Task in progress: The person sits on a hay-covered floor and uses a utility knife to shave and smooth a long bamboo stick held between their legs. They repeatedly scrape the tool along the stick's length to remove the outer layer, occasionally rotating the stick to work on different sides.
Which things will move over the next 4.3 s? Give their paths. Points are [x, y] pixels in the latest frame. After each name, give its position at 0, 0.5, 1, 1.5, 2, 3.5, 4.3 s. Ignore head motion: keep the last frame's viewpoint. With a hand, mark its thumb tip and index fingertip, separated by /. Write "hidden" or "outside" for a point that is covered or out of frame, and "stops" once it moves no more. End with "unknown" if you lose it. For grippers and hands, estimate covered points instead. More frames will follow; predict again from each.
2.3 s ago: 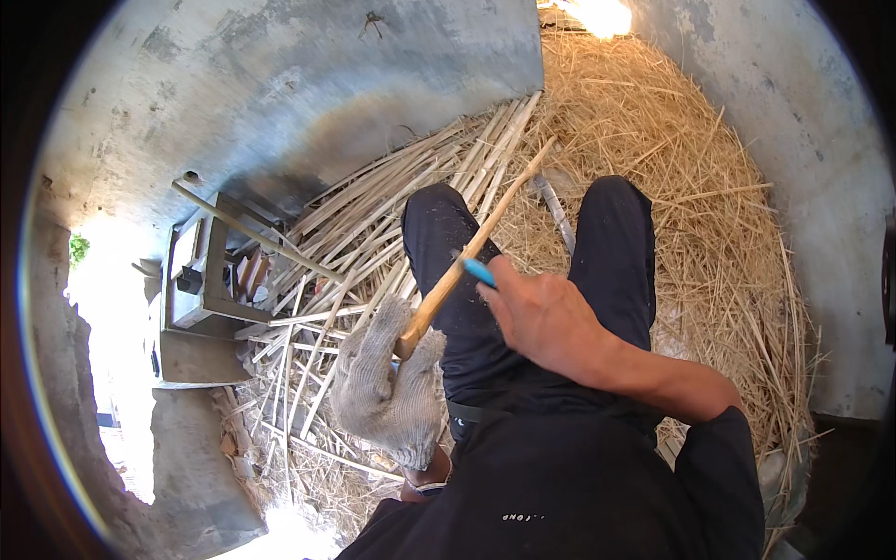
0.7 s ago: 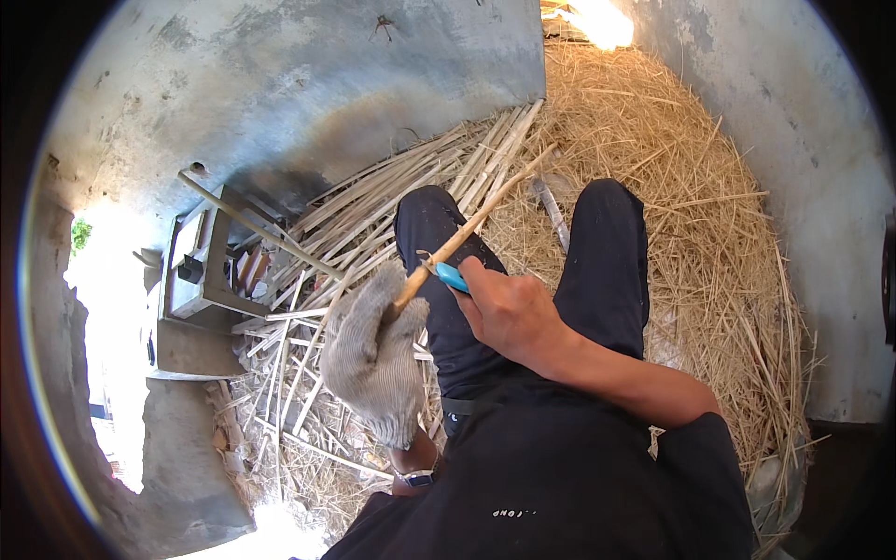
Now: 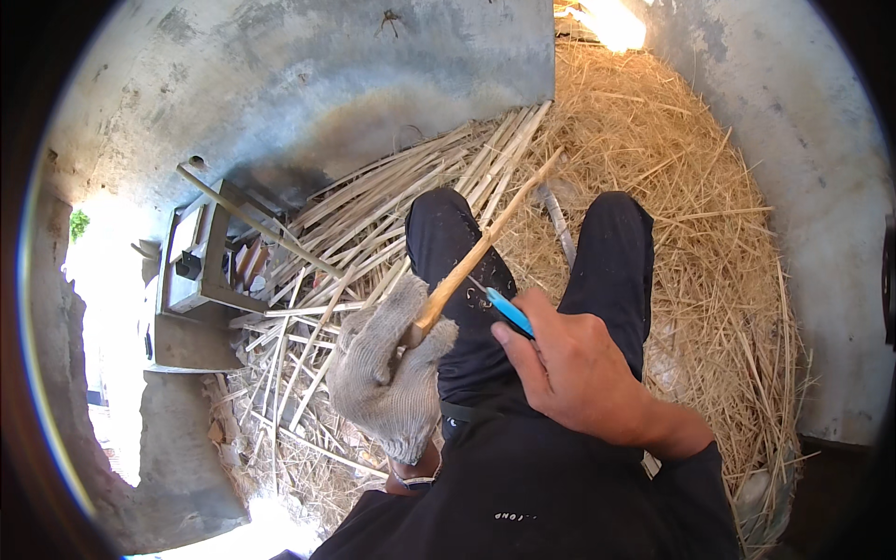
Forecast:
blue utility knife: [514, 315] [499, 272] [486, 273] [488, 255] [502, 238] [482, 255] [548, 241]
left hand: [447, 331]/[403, 291] [456, 329]/[405, 290] [422, 327]/[385, 290] [419, 319]/[376, 283] [438, 316]/[401, 279] [405, 320]/[363, 285] [402, 316]/[367, 277]
right hand: [493, 337]/[520, 329] [490, 300]/[511, 294] [485, 302]/[508, 297] [489, 274]/[506, 265] [513, 251]/[527, 247] [484, 265]/[506, 265] [542, 254]/[555, 260]

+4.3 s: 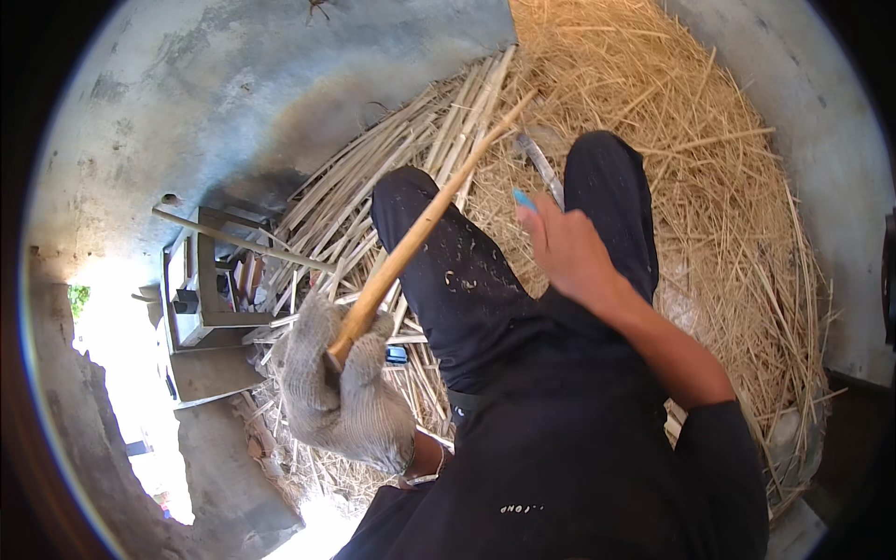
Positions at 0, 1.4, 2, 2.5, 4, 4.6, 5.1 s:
long tan bamboo stick: [420, 230] [407, 219] [391, 223] [398, 211] [411, 199] stops
blue utility knife: [528, 204] [455, 197] [426, 227] [451, 209] [472, 231] [473, 225] [496, 200]
left hand: [354, 343]/[309, 307] [333, 341]/[293, 307] [312, 331]/[278, 305] [311, 322]/[275, 296] [337, 351]/[311, 301] [323, 335]/[305, 289] [333, 318]/[314, 289]
right hand: [522, 221]/[540, 223] [452, 222]/[479, 219] [428, 245]/[455, 236] [450, 219]/[474, 220] [465, 240]/[492, 234] [463, 236]/[483, 228] [490, 207]/[508, 207]

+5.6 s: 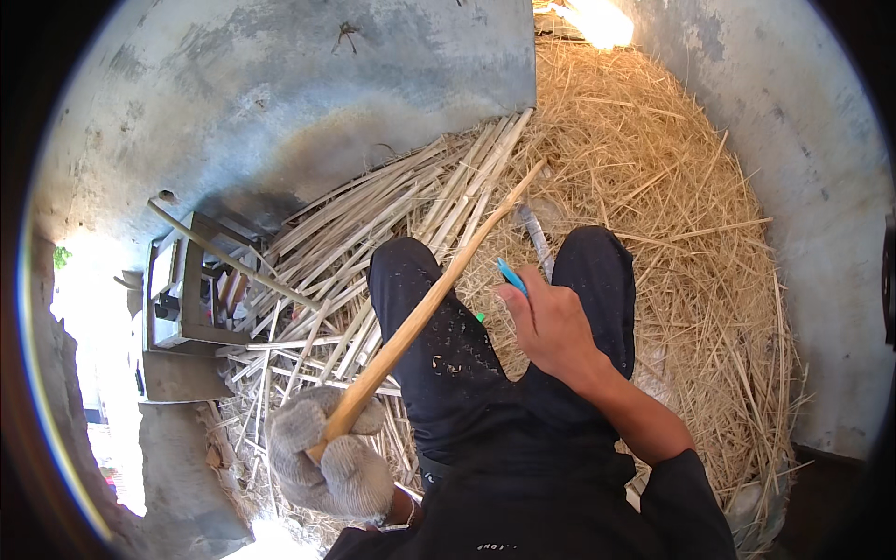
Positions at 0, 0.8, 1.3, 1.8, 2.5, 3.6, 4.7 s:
long tan bamboo stick: [424, 311] [427, 306] [429, 312] [452, 298] [429, 296] [417, 307] [428, 299]
blue utility knife: [514, 280] [471, 291] [489, 290] [498, 273] [497, 267] [490, 254] [540, 212]
left hand: [335, 447]/[302, 405] [339, 463]/[316, 411] [337, 470]/[300, 408] [344, 481]/[310, 418] [322, 440]/[292, 395] [343, 388]/[335, 394] [316, 392]/[327, 383]
right hand: [496, 295]/[515, 298] [471, 300]/[489, 294] [485, 295]/[502, 294] [497, 275]/[512, 274] [494, 265]/[506, 266] [489, 259]/[503, 259] [526, 220]/[542, 219]

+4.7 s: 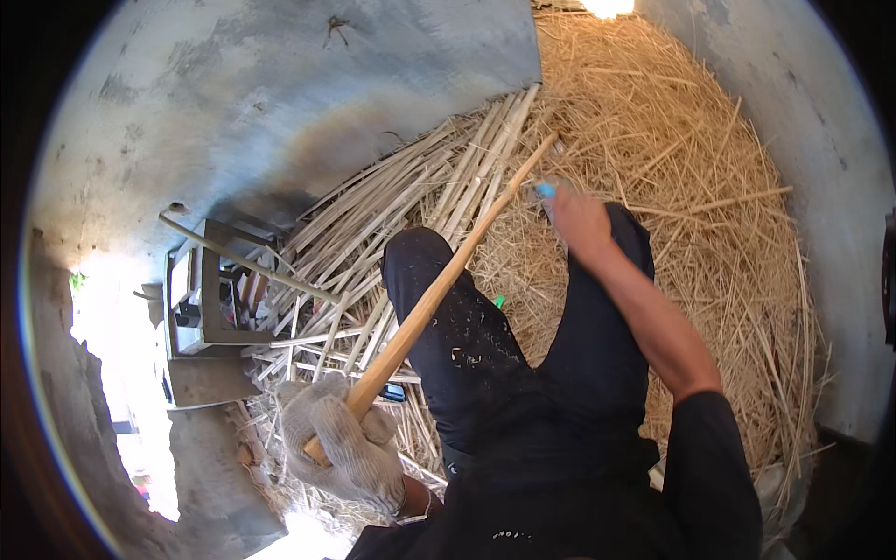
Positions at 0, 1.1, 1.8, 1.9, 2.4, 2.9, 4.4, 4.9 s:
long tan bamboo stick: [430, 301] [413, 290] [477, 313] [476, 308] [455, 318] [457, 321] [430, 332] [429, 332]
blue utility knife: [549, 193] [550, 190] [522, 252] [527, 247] [538, 225] [549, 216] [477, 318] [475, 310]
left hand: [323, 404]/[335, 393] [299, 394]/[306, 384] [414, 461]/[393, 449] [413, 460]/[392, 448] [415, 458]/[391, 442] [421, 459]/[403, 446] [368, 447]/[359, 417] [387, 448]/[354, 410]
right hand: [535, 202]/[552, 200] [538, 188]/[549, 191] [524, 260]/[537, 259] [528, 254]/[539, 253] [538, 230]/[552, 234] [525, 206]/[526, 212] [480, 328]/[498, 315] [469, 347]/[487, 335]

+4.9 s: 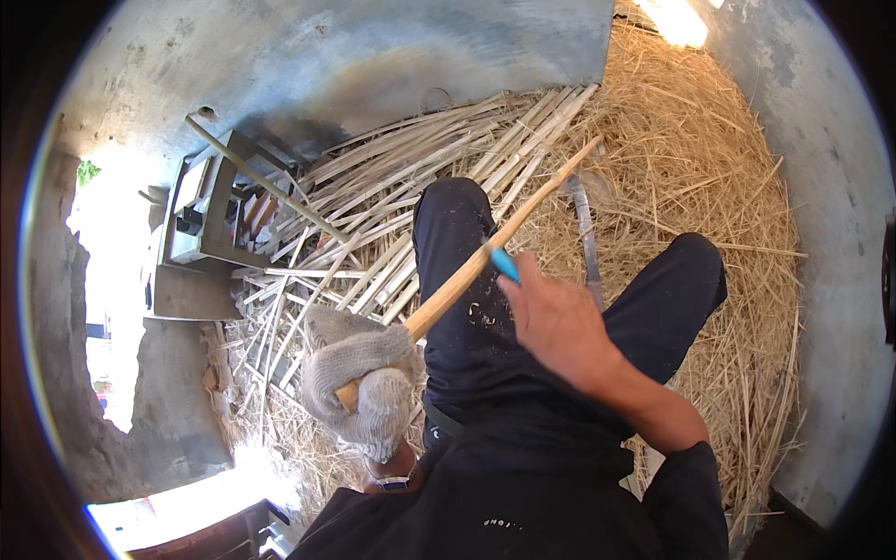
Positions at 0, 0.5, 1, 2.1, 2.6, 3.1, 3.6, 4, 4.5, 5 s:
long tan bamboo stick: [472, 269] [460, 279] [462, 277] [478, 291] [470, 270] [479, 266] [475, 261] [471, 259] [471, 257] [463, 247]
blue utility knife: [508, 267] [448, 335] [506, 271] [455, 370] [512, 298] [483, 290] [540, 222] [502, 250] [505, 247] [524, 224]
left hand: [394, 383]/[365, 336] [396, 376]/[348, 339] [371, 382]/[342, 339] [425, 396]/[355, 362] [395, 370]/[334, 345] [358, 382]/[321, 334] [349, 378]/[312, 326] [341, 367]/[300, 334] [343, 366]/[303, 336] [306, 345]/[294, 319]
right hand: [493, 303]/[513, 295] [458, 348]/[479, 334] [495, 301]/[517, 293] [451, 397]/[479, 381] [504, 318]/[526, 312] [489, 302]/[511, 295] [524, 245]/[538, 246] [500, 266]/[518, 264] [510, 253]/[528, 254] [508, 247]/[526, 249]

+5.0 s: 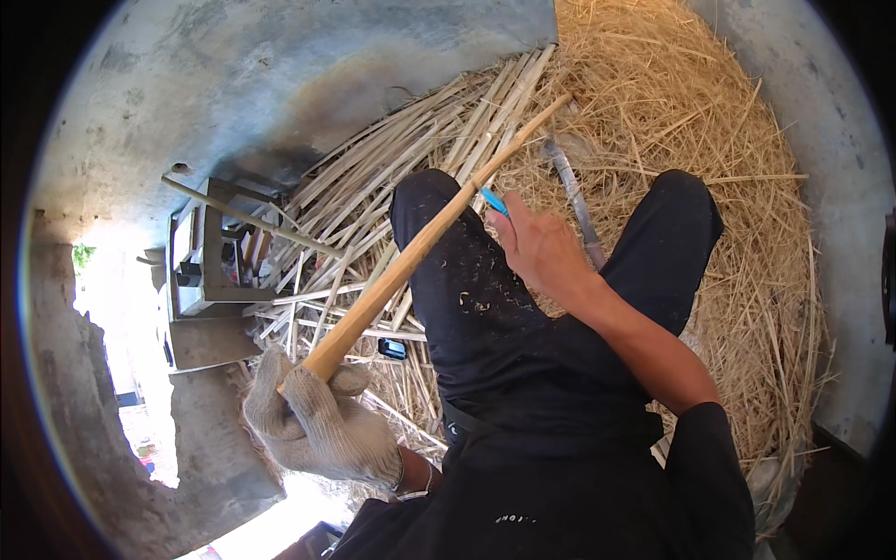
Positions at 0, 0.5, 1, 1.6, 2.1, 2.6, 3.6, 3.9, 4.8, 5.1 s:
long tan bamboo stick: [420, 246] [419, 251] [433, 267] [427, 251] [439, 257] [435, 253] [429, 253] [430, 247] [436, 243] [439, 242]
blue utility knife: [496, 203] [465, 254] [486, 253] [467, 250] [500, 226] [501, 219] [501, 208] [506, 195] [527, 171] [497, 210]
left hand: [282, 376]/[275, 351] [284, 378]/[275, 356] [331, 403]/[297, 382] [338, 384]/[293, 372] [354, 401]/[295, 375] [343, 395]/[293, 382] [337, 391]/[288, 375] [328, 392]/[282, 378] stops
right hand: [484, 231]/[504, 229] [464, 264]/[487, 258] [484, 279]/[510, 273] [462, 271]/[491, 263] [495, 244]/[517, 237] [494, 239]/[515, 234] [501, 217]/[519, 212] [504, 204]/[521, 203] [518, 183]/[533, 186] [489, 222]/[509, 218]

